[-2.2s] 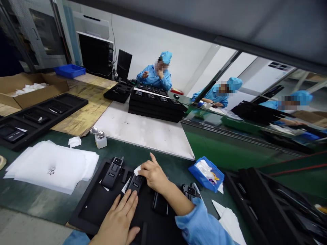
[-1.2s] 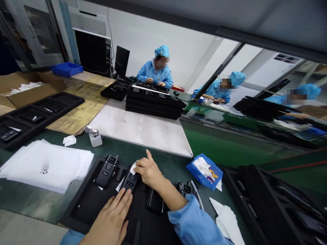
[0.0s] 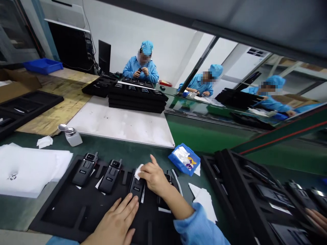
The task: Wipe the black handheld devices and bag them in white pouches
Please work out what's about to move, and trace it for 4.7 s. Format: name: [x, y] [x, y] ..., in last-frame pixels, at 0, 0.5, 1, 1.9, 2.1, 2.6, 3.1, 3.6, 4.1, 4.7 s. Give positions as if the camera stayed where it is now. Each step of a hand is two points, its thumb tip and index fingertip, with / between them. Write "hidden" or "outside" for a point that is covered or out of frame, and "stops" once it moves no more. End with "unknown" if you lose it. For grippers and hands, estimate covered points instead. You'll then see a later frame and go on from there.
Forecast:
small white cleaning wipe: [138, 172] [134, 172] [137, 173] [163, 173] [173, 179] [160, 173] [164, 175] [171, 180] [174, 181] [107, 182]
left hand: [126, 223]/[140, 205] [124, 221]/[140, 204] [127, 222]/[142, 204] [161, 236]/[169, 206] [158, 234]/[168, 208] [154, 231]/[168, 206] [154, 230]/[168, 206] [154, 233]/[168, 207] [158, 232]/[169, 206] [84, 210]/[88, 191]
right hand: [144, 171]/[138, 177] [141, 172]/[137, 177] [143, 172]/[136, 177] [173, 175]/[163, 177] [177, 177]/[168, 179] [171, 175]/[163, 177] [172, 177]/[164, 181] [177, 180]/[168, 181] [182, 182]/[172, 184] [115, 184]/[107, 181]

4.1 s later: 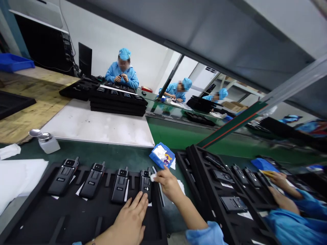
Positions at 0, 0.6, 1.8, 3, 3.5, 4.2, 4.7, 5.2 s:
small white cleaning wipe: [153, 177] [97, 181] [85, 179] [102, 188] [120, 192] [149, 184] [144, 183] [150, 197]
left hand: [140, 226]/[149, 200] [61, 220]/[67, 200] [53, 221]/[55, 197] [81, 226]/[89, 205] [115, 237]/[121, 209] outside/[144, 217] outside/[148, 211] outside/[146, 210]
right hand: [159, 176]/[151, 179] [97, 186]/[89, 184] [78, 183]/[73, 183] [103, 191]/[95, 191] [121, 192]/[112, 192] [156, 187]/[148, 187] [152, 189]/[143, 188] [159, 196]/[152, 197]

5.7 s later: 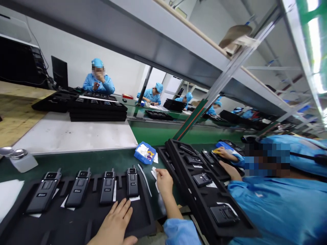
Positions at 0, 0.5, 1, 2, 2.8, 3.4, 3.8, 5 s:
small white cleaning wipe: hidden [145, 152] [131, 172] outside [35, 186] [20, 160] [30, 156] [53, 177]
left hand: [131, 240]/[134, 208] [130, 223]/[134, 210] [124, 210]/[125, 201] outside/[52, 237] [19, 243]/[31, 224] unknown
right hand: [158, 174]/[154, 171] [146, 154]/[146, 151] [131, 169]/[131, 168] outside/[58, 239] [37, 188]/[32, 187] [23, 158]/[16, 162] [35, 156]/[29, 159] [58, 179]/[48, 181]

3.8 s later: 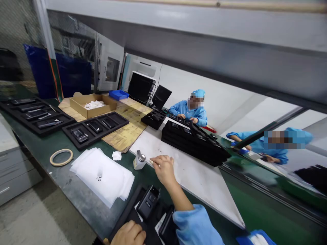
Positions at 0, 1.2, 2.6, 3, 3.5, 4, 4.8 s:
small white cleaning wipe: [151, 161] [157, 189] [189, 219] [182, 218] [186, 206] [193, 226] outside
right hand: [154, 164]/[150, 163] [160, 195]/[154, 191] [198, 224]/[187, 217] [188, 221]/[179, 214] [188, 213]/[181, 206] [194, 226]/[187, 221] outside

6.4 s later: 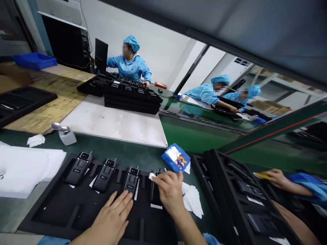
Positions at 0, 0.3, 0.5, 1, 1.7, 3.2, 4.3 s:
small white cleaning wipe: [152, 176] [162, 177] [157, 170] [162, 178] [158, 171] [130, 188] [105, 185]
left hand: [124, 218]/[137, 202] [157, 240]/[162, 208] [165, 235]/[165, 204] [159, 226]/[165, 205] [156, 223]/[164, 204] [127, 225]/[132, 208] [97, 218]/[100, 198]
right hand: [159, 181]/[151, 179] [168, 181]/[160, 178] [164, 176]/[157, 174] [164, 178]/[157, 176] [165, 176]/[158, 173] [136, 197]/[130, 190] [111, 188]/[103, 185]

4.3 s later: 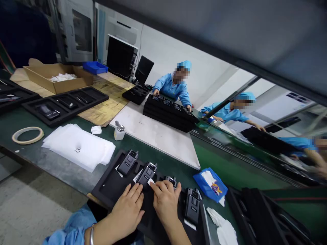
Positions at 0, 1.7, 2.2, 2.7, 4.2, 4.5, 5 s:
small white cleaning wipe: [151, 182] hidden hidden hidden [144, 194] [132, 169] [121, 170]
black handheld device: [128, 163] [130, 161] [119, 178] [113, 182] [122, 202] [111, 186] [102, 184]
left hand: [143, 209]/[144, 193] [131, 170]/[126, 152] [111, 179]/[124, 182] [104, 181]/[118, 186] [108, 206]/[123, 204] [102, 186]/[112, 188] [94, 185]/[104, 185]

